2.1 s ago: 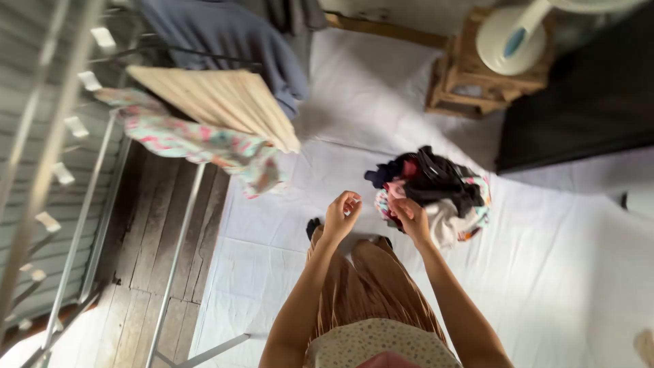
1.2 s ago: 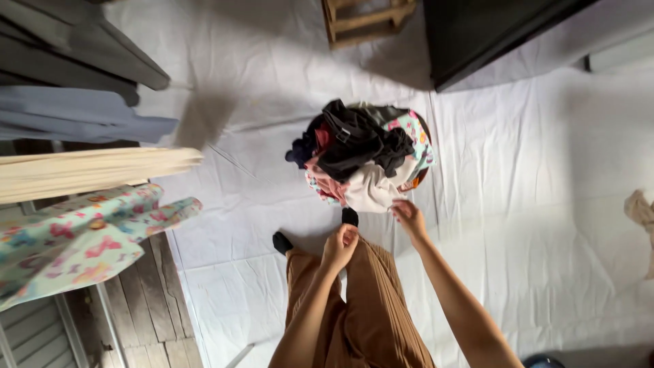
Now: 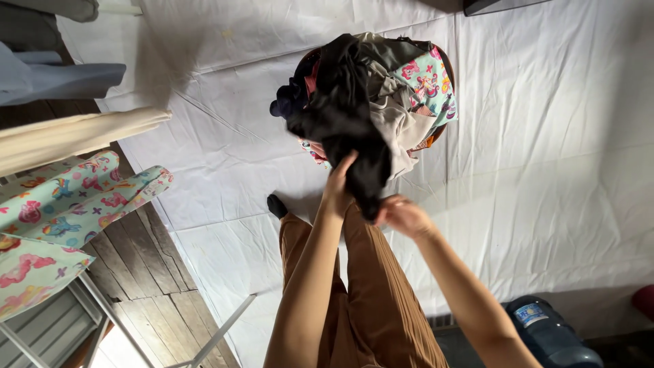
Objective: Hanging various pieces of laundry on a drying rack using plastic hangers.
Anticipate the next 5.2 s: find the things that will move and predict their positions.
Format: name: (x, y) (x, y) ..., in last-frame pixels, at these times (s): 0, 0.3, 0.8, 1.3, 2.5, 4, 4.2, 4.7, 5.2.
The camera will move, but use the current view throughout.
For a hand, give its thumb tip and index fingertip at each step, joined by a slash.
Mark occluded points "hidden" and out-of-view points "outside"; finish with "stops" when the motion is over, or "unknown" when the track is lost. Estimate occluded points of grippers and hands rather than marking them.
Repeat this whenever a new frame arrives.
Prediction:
dark brown short-sleeved top: (345, 128) (314, 118) (279, 152) (335, 198) outside outside outside outside outside
pink and cream garment: (396, 135) (396, 135) (371, 146) (374, 159) (366, 223) stops
left hand: (354, 150)/(350, 146) (330, 155)/(318, 140) (308, 185)/(299, 169) (291, 235)/(284, 220) outside outside outside outside outside
right hand: (392, 202)/(378, 209) (378, 166)/(407, 160) (418, 138)/(424, 137) (377, 161)/(358, 161) outside outside outside outside outside

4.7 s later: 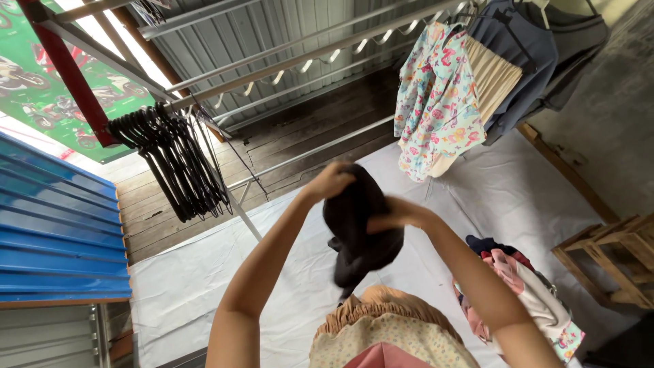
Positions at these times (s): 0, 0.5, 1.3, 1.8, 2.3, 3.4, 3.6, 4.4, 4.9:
dark brown short-sleeved top: (362, 227) (379, 219) (377, 205) (374, 215) (395, 206) (393, 234) (389, 229) (371, 213) (404, 218)
left hand: (357, 178)/(361, 177) (371, 199)/(369, 202) (385, 191)/(376, 187) (392, 207)/(378, 204) (393, 243)/(375, 221) (375, 220)/(380, 204) (373, 226)/(378, 203) (320, 213)/(318, 194) (382, 220)/(359, 165)
right hand: (364, 228)/(365, 209) (392, 206)/(386, 196) (424, 205)/(417, 207) (401, 202)/(401, 198) (398, 196)/(397, 193) (404, 209)/(405, 204) (412, 216)/(415, 216) (435, 167)/(427, 169) (396, 205)/(384, 186)

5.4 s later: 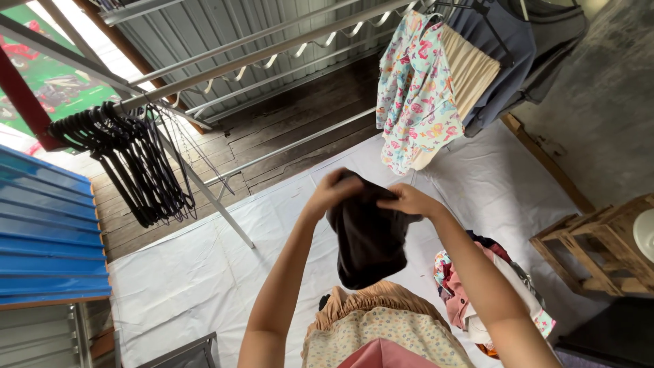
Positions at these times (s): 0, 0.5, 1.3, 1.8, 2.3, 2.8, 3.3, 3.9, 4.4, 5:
dark brown short-sleeved top: (368, 230) (375, 218) (338, 218) (333, 198) (325, 202) (362, 224) (335, 219) (324, 210) (314, 208) (290, 235)
left hand: (359, 182)/(355, 173) (359, 204)/(354, 191) (339, 199)/(326, 193) (319, 194)/(318, 187) (333, 181)/(324, 166) (354, 215)/(346, 220) (349, 187)/(343, 185) (282, 192)/(284, 194) (315, 216)/(313, 220) (226, 234)/(223, 247)
right hand: (377, 208)/(383, 209) (365, 188)/(364, 178) (370, 197)/(365, 191) (400, 164)/(406, 159) (337, 205)/(338, 199) (355, 172)/(364, 178) (352, 197)/(349, 197) (378, 176)/(377, 172) (340, 192)/(341, 167) (306, 203)/(304, 209)

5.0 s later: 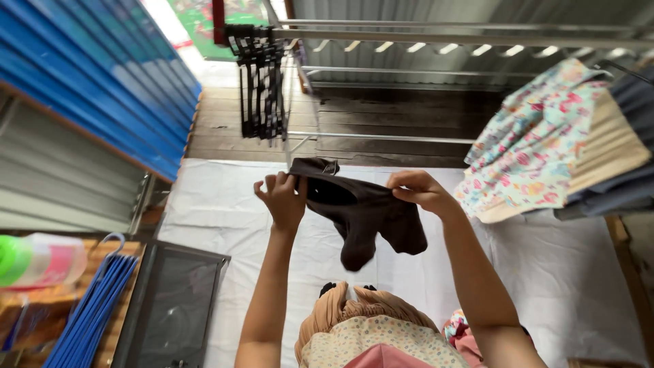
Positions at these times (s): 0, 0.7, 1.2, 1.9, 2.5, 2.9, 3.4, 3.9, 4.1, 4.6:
dark brown short-sleeved top: (360, 211) (271, 216) (269, 206) (260, 219) (272, 203) (326, 207) (366, 211) (390, 217) (392, 217) (369, 209)
black plastic hanger: hidden hidden (294, 90) (293, 85) (331, 166) (401, 206) (443, 226) (436, 216) (436, 208) (433, 193)
left hand: (304, 179)/(296, 188) (272, 203)/(276, 198) (256, 200)/(258, 201) (257, 200)/(256, 205) (287, 194)/(294, 193) (321, 187)/(334, 183) (374, 196)/(391, 191) (410, 200)/(414, 185) (409, 196)/(406, 190) (391, 184)/(389, 179)
right hand: (395, 191)/(390, 195) (300, 144)/(296, 127) (295, 121)/(302, 113) (291, 111)/(302, 115) (342, 202)/(345, 195) (412, 218)/(416, 217) (458, 230)/(456, 236) (451, 218)/(448, 225) (456, 207)/(462, 208) (415, 208)/(413, 201)

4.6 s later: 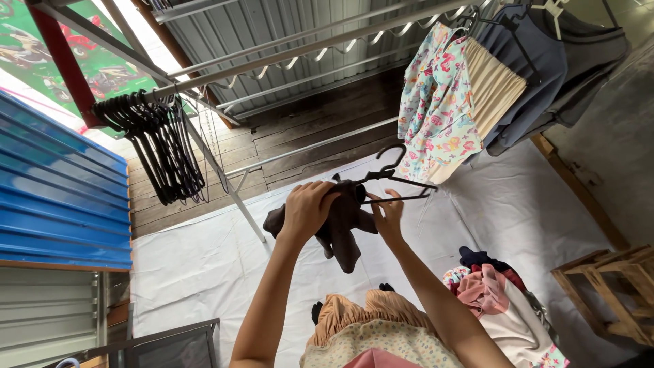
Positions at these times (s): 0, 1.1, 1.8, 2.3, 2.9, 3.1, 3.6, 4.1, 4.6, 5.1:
dark brown short-sleeved top: (332, 223) (329, 222) (357, 201) (356, 214) (357, 211) (361, 209) (373, 207) (358, 199) (400, 193) (441, 175)
black plastic hanger: (380, 184) (343, 191) (346, 166) (353, 171) (369, 172) (373, 174) (370, 169) (367, 165) (400, 157) (437, 144)
left hand: (339, 194)/(336, 190) (302, 210)/(302, 204) (288, 187)/(290, 188) (289, 179)/(290, 180) (307, 177)/(306, 178) (306, 179)/(301, 178) (335, 174)/(333, 172) (335, 164)/(330, 164) (365, 157)/(364, 153) (439, 145)/(438, 138)
right hand: (373, 202)/(369, 196) (393, 194)/(392, 181) (408, 188)/(416, 166) (422, 182)/(418, 172) (412, 188)/(413, 182) (420, 189)/(419, 184) (427, 198)/(431, 182) (443, 197)/(449, 176) (446, 183)/(446, 179) (469, 179)/(469, 178)

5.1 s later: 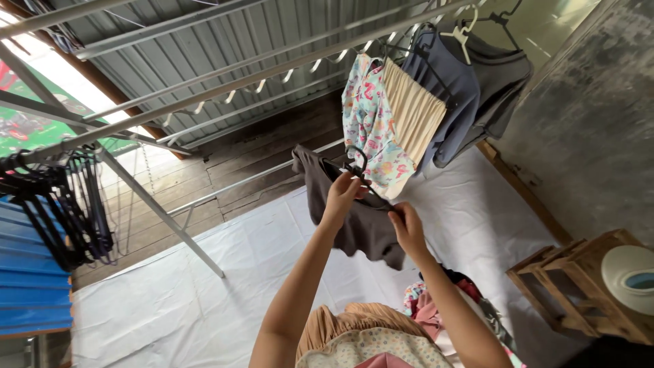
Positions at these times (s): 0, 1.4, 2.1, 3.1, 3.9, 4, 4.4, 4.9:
dark brown short-sleeved top: (353, 217) (333, 121) (344, 128) (345, 147) (332, 150) stops
black plastic hanger: (354, 180) (342, 92) (345, 92) (349, 110) (349, 110) (349, 110) hidden hidden
left hand: (359, 178)/(359, 170) (341, 91)/(338, 83) (362, 121)/(356, 116) (367, 120)/(364, 121) (393, 181)/(393, 180) (406, 205)/(406, 205) (438, 294)/(440, 291) (442, 343)/(440, 339)
right hand: (391, 210)/(392, 208) (350, 133)/(356, 127) (373, 162)/(379, 158) (402, 192)/(394, 199) (416, 241)/(415, 244) (421, 257)/(419, 259) (461, 349)/(456, 348) outside

